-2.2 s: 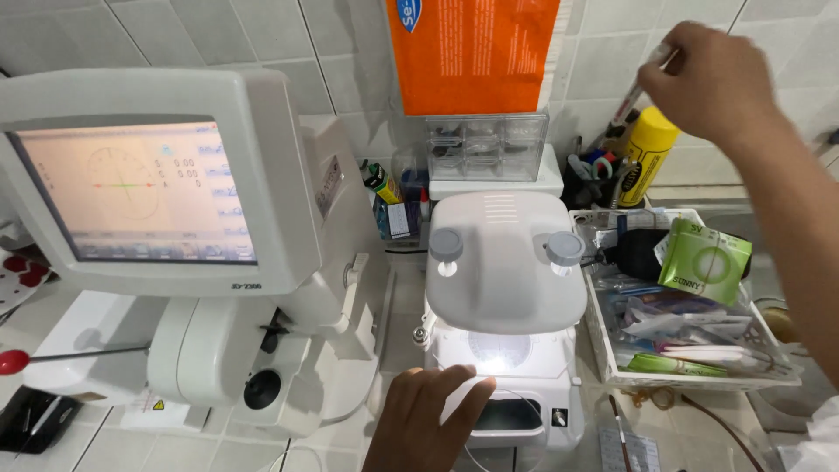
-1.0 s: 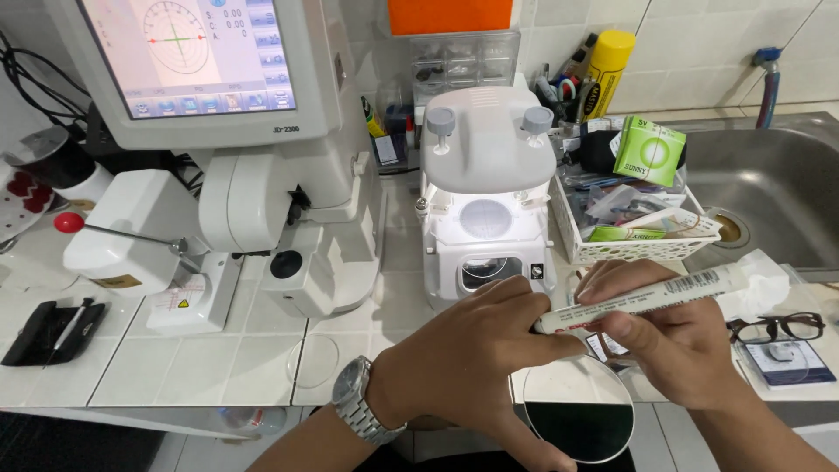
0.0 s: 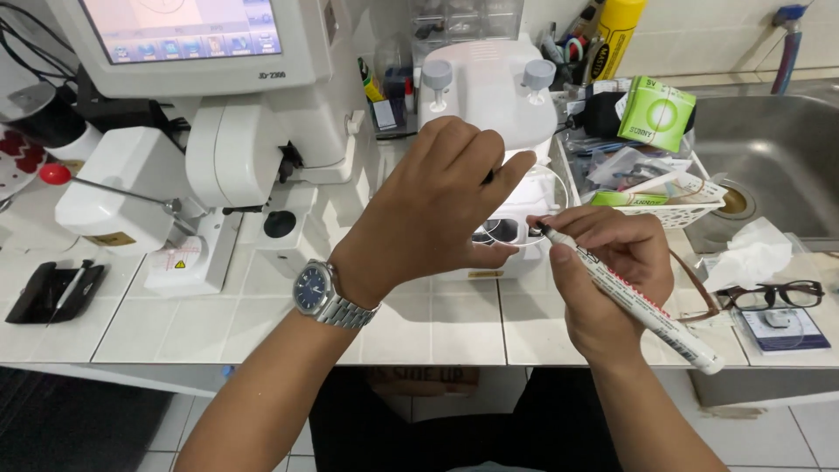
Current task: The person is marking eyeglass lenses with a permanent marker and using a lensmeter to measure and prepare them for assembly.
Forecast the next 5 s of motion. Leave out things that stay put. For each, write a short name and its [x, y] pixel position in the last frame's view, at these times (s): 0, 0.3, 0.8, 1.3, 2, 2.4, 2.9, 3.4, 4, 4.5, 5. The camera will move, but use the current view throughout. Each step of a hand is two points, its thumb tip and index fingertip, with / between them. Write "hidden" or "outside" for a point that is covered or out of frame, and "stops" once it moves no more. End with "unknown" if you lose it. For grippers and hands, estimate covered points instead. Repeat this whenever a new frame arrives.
white permanent marker: [629, 299] [613, 309] [617, 309] [627, 306] [639, 309] [631, 323] [611, 329] [689, 297] [622, 256] [622, 266] [577, 345]
clear round eyeglass lens: [528, 207] [527, 214] [534, 216] [537, 216] [540, 217] [543, 215] [540, 226] [536, 229] [533, 300] [465, 328] [435, 321]
black marker cap: [488, 177] hidden hidden hidden hidden hidden hidden hidden hidden [537, 282] hidden
left hand: [520, 246]/[514, 159] [531, 252]/[514, 167] [536, 256]/[527, 166] [534, 257]/[531, 165] [530, 262]/[537, 166] [537, 262]/[539, 164] [567, 249]/[546, 169] [524, 279]/[530, 180] [523, 334]/[521, 271] [477, 374]/[478, 303] [442, 361]/[429, 294]
right hand: [561, 241]/[590, 244] [553, 242]/[574, 250] [557, 239]/[575, 248] [565, 239]/[583, 247] [581, 235]/[600, 246] [570, 254]/[591, 260] [551, 256]/[570, 263] [617, 243]/[657, 242] [550, 260]/[555, 243] [572, 279]/[563, 272] [541, 356]/[532, 351]

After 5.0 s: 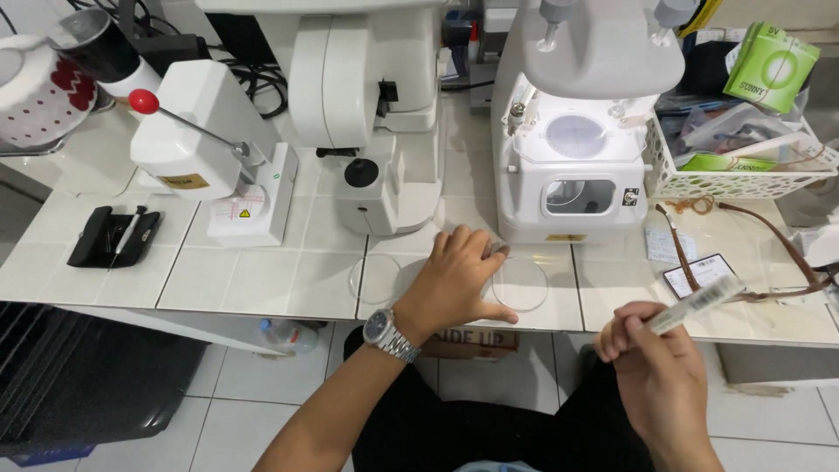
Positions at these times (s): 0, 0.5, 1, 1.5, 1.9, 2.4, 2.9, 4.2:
white permanent marker: [675, 315] [482, 301] [431, 249] [429, 139] [423, 131] [437, 139] [449, 138] [454, 144]
clear round eyeglass lens: [375, 278] [381, 277] [377, 270] [359, 166] [356, 165] [365, 160] stops
left hand: [514, 324]/[501, 257] [394, 309]/[371, 253] [408, 277]/[368, 237] [321, 153]/[343, 158] [329, 170]/[350, 169] [340, 149]/[356, 134] [349, 161]/[353, 135] [347, 159]/[351, 134]
right hand: [631, 324]/[621, 319] [463, 315]/[458, 295] [412, 269]/[406, 272] [408, 155]/[402, 168] [390, 156]/[391, 167] [400, 153]/[405, 157] [410, 152]/[411, 146] [411, 154]/[417, 143]

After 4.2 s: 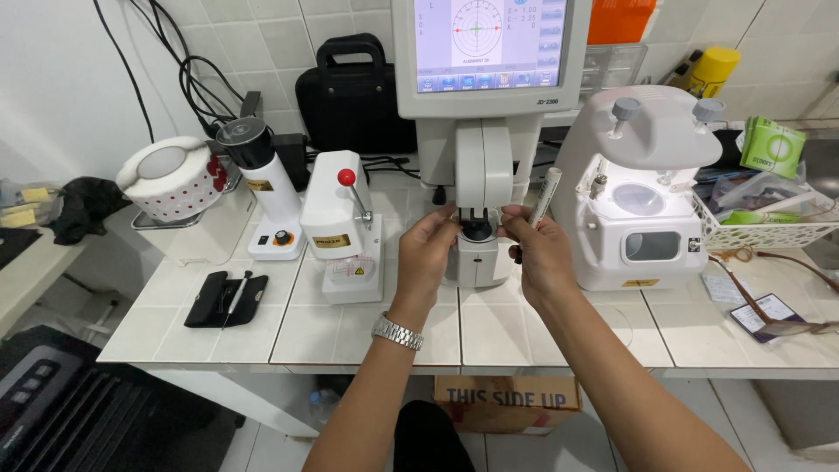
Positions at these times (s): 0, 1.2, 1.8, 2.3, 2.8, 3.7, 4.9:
white permanent marker: [539, 210] [544, 207] [539, 213] [543, 213] [547, 213] [548, 163] [545, 161]
left hand: [459, 224]/[456, 205] [455, 217]/[453, 205] [455, 218]/[456, 205] [452, 216]/[454, 204] [452, 216]/[451, 204] [444, 216]/[457, 218] [441, 215]/[455, 214]
right hand: [502, 220]/[504, 211] [506, 219]/[506, 212] [499, 222]/[501, 213] [505, 223]/[505, 213] [511, 222]/[511, 213] [515, 169]/[511, 168] [513, 175]/[515, 182]

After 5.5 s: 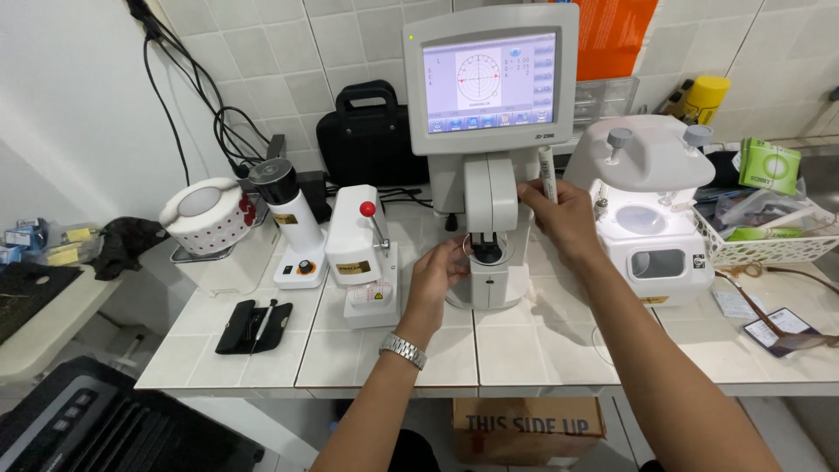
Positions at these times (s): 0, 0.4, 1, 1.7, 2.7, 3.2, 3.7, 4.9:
white permanent marker: [549, 181] [549, 196] [538, 241] [718, 293] outside outside outside outside
clear round eyeglass lens: [485, 246] [485, 249] [490, 254] [639, 286] [802, 380] [693, 272] [745, 247] [750, 256]
black marker cap: hidden hidden hidden hidden [750, 306] [656, 240] [723, 223] [729, 236]
left hand: [452, 239]/[468, 237] [440, 243]/[451, 249] [466, 239]/[483, 252] [644, 322]/[646, 247] [803, 430]/[793, 336] [697, 319]/[685, 246] [727, 279]/[757, 199] [753, 300]/[763, 211]
right hand: [519, 188]/[523, 192] [520, 213]/[528, 220] [510, 249]/[502, 257] [666, 294]/[659, 306] [780, 298]/[774, 288] outside [788, 281]/[812, 281] [824, 279]/outside

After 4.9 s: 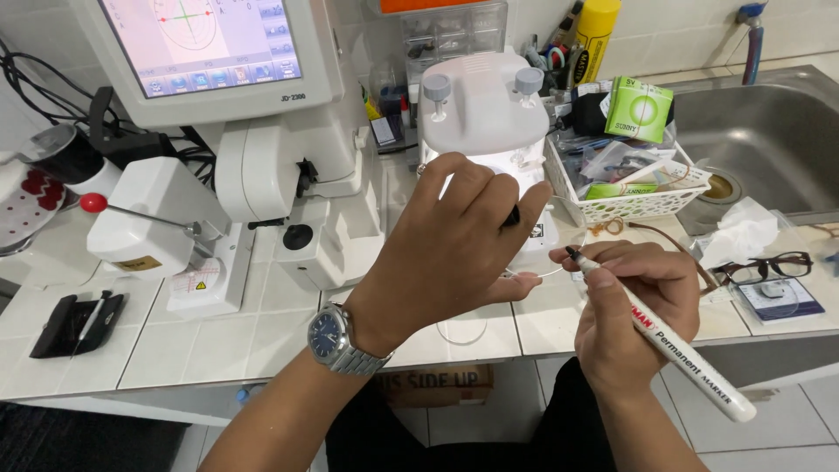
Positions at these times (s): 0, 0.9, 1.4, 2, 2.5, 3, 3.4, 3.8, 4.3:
white permanent marker: [661, 336] [645, 353] [607, 359] [640, 354] [633, 281] [557, 295] [625, 285] [665, 26] [573, 28]
clear round eyeglass lens: [528, 240] [528, 245] [527, 249] [528, 250] [515, 301] [508, 366] [468, 357] [404, 331] [411, 335]
black marker cap: [511, 216] [515, 222] [517, 231] [510, 234] [493, 279] [482, 316] [539, 294] [608, 43] hidden
left hand: [542, 286]/[533, 189] [546, 281]/[539, 193] [571, 288]/[542, 197] [554, 293]/[531, 202] [505, 341]/[503, 269] [514, 407]/[474, 342] [485, 397]/[460, 324] [415, 357]/[397, 304] [405, 342]/[379, 294]
right hand: [599, 266]/[616, 270] [583, 288]/[603, 289] [551, 289]/[567, 294] [579, 293]/[602, 290] [552, 285]/[565, 267] [505, 318]/[508, 301] [574, 292]/[568, 296] [637, 36]/[646, 30] [563, 37]/[579, 38]

